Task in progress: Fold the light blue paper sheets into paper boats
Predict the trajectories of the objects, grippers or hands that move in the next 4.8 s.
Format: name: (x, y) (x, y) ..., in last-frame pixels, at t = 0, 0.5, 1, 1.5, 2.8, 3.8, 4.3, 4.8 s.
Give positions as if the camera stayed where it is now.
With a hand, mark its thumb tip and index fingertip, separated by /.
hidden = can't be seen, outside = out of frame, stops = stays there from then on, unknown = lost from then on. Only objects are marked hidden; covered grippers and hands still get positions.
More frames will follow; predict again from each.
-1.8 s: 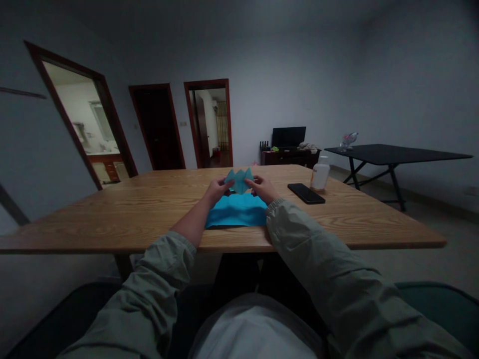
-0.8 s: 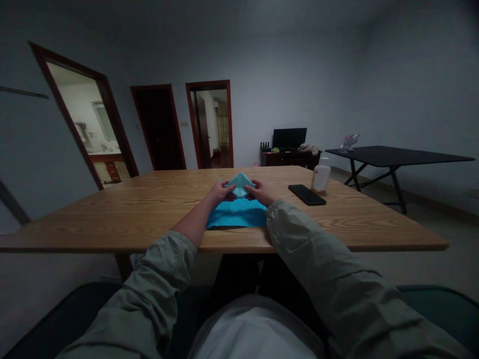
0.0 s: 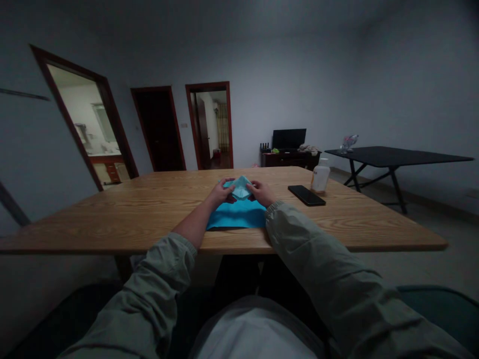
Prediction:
right hand: (244, 184)/(244, 185) (245, 185)/(244, 180) (244, 188)/(243, 181) (239, 199)/(237, 181) (247, 188)/(244, 180) (240, 191)/(238, 183) (239, 192)/(243, 182) (245, 189)/(247, 190)

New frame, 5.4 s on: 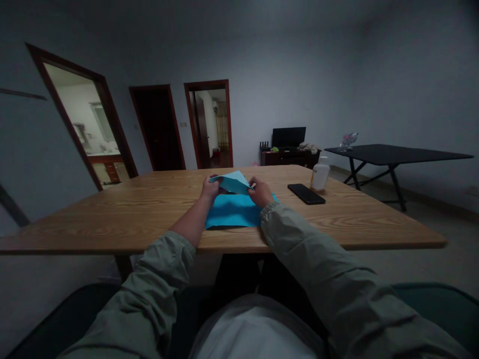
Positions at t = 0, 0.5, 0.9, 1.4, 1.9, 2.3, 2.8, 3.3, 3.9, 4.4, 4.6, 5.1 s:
light blue origami paper: (234, 182) (231, 183) (235, 177) (234, 179) (233, 180) (234, 178) (236, 174) (238, 182) (242, 200) (242, 206) stops
left hand: (223, 179)/(221, 177) (232, 181)/(234, 184) (239, 189)/(239, 186) (238, 189)/(238, 185) (240, 190)/(237, 188) (235, 187)/(233, 186) (217, 177)/(215, 176) (208, 177)/(203, 180) (217, 195)/(211, 194) (216, 204)/(214, 198) stops
right hand: (249, 189)/(249, 186) (237, 195)/(237, 187) (237, 189)/(241, 186) (237, 191)/(241, 184) (242, 192)/(245, 193) (246, 188)/(249, 189) (262, 173)/(263, 177) (268, 176)/(269, 180) (268, 197)/(272, 200) (268, 206)/(274, 206) stops

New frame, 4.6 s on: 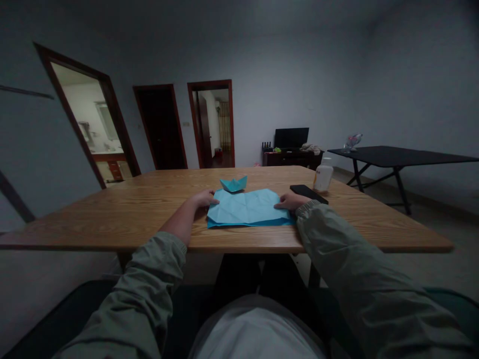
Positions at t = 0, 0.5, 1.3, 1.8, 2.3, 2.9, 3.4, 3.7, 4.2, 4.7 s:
left hand: (219, 203)/(218, 197) (219, 204)/(217, 197) (220, 206)/(221, 191) (222, 195)/(221, 195) (215, 198)/(214, 198) (253, 213)/(251, 204) (251, 214)/(250, 203) (249, 215)/(247, 204) unknown
right hand: (272, 208)/(281, 209) (274, 209)/(282, 209) (258, 203)/(264, 196) unknown

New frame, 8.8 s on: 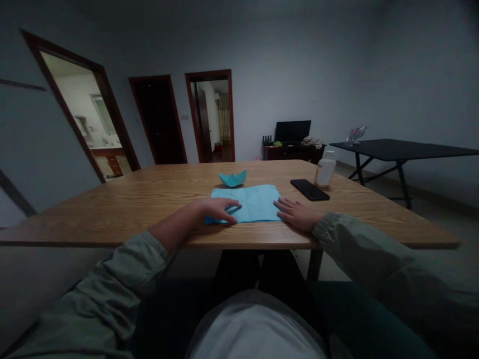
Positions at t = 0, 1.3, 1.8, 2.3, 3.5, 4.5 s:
light blue origami paper: (234, 179) (234, 179) (234, 179) (234, 179) (245, 167) (245, 169)
left hand: (237, 223)/(241, 206) (215, 220)/(220, 217) (212, 217)/(221, 213) (204, 208)/(209, 208) (232, 172)/(230, 171) (245, 172)/(242, 173)
right hand: (282, 218)/(273, 213) (280, 214)/(275, 203) (281, 215)/(275, 204) (281, 215)/(275, 204) (256, 160)/(257, 155) (248, 167)/(249, 165)

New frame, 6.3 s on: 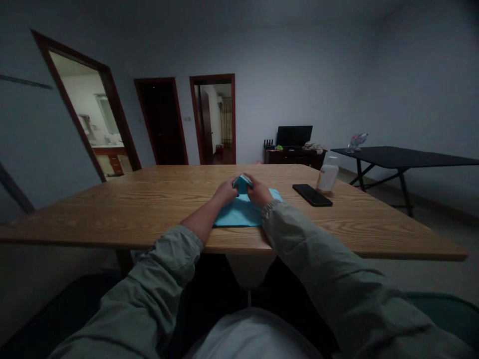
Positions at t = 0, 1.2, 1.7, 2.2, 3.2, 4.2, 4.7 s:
light blue origami paper: (242, 183) (243, 183) (240, 183) (240, 180) (237, 196) (240, 183) (237, 178)
left hand: (241, 189)/(242, 177) (246, 187)/(241, 178) (241, 187)/(238, 179) (225, 181)/(228, 177) (225, 204)/(223, 199) (224, 191)/(223, 190) (227, 175)/(225, 183)
right hand: (248, 187)/(244, 174) (245, 182)/(245, 175) (246, 184)/(249, 184) (257, 183)/(254, 180) (250, 202)/(251, 196) (257, 188)/(258, 188) (246, 186)/(249, 183)

